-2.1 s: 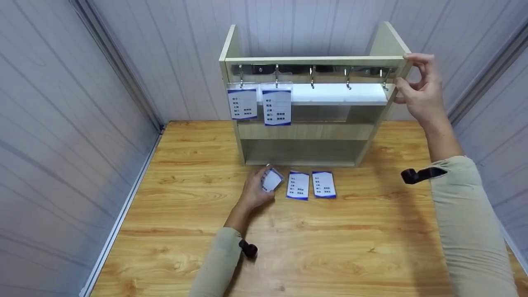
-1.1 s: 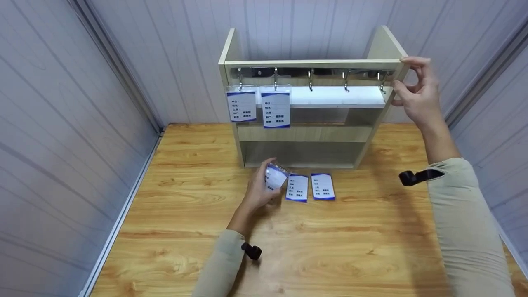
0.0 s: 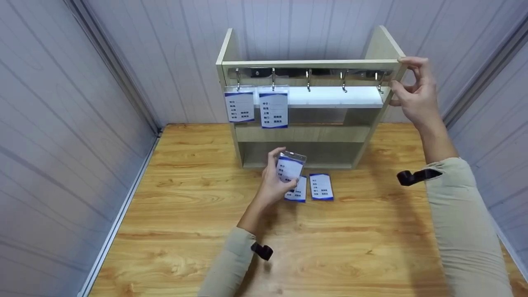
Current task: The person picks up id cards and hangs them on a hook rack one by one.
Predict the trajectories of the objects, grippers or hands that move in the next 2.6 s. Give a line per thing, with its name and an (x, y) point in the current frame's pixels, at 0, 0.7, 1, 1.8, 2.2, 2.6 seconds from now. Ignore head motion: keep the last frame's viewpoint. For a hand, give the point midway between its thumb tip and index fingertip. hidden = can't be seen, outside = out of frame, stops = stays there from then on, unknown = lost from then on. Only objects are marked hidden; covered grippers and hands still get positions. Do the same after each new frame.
blue and white ID card: (289, 168) (300, 155) (302, 148) (306, 132) (308, 124) hidden
left hand: (288, 162) (298, 148) (301, 141) (304, 124) (306, 115) unknown

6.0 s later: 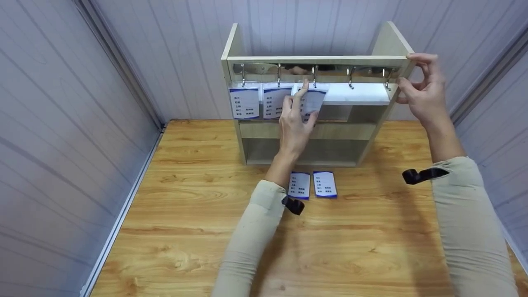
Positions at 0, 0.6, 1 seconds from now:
left hand: (309, 96) (308, 101) (304, 109)

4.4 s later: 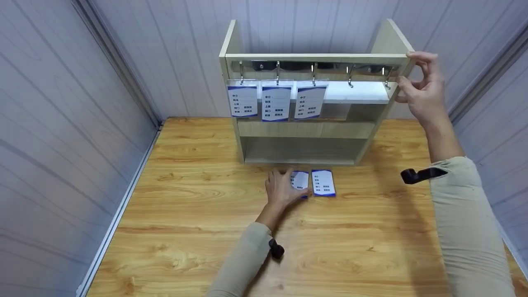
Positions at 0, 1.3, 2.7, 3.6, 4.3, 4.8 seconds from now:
blue and white ID card: (299, 182) (298, 181) (300, 180) (307, 171) (317, 165) (324, 158)
left hand: (302, 177) (298, 180) (299, 177) (304, 169) (315, 162) (321, 156)

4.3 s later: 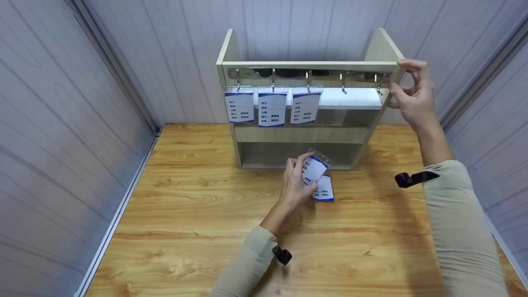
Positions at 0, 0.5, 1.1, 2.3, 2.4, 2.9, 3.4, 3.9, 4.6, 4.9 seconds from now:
blue and white ID card: (313, 169) (320, 163) (325, 156) (339, 128) (340, 126) (344, 114) stops
left hand: (311, 167) (317, 161) (323, 152) (337, 124) (338, 122) (343, 110) (342, 105) stops

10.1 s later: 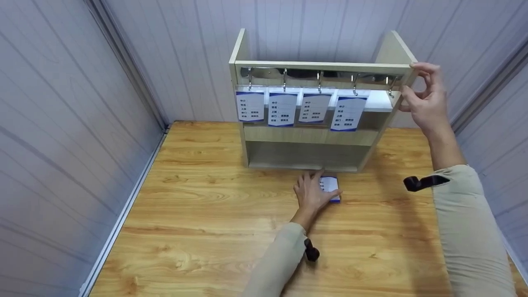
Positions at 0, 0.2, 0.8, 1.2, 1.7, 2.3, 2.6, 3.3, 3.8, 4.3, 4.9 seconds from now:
blue and white ID card: (329, 189) (329, 189) (330, 189) (329, 189) (332, 189) (333, 187) (333, 185) (333, 177) (338, 173) (340, 171) (345, 165)
left hand: (330, 177) (331, 178) (332, 182) (330, 186) (333, 189) (333, 186) (332, 184) (332, 174) (334, 169) (337, 165) (343, 157)

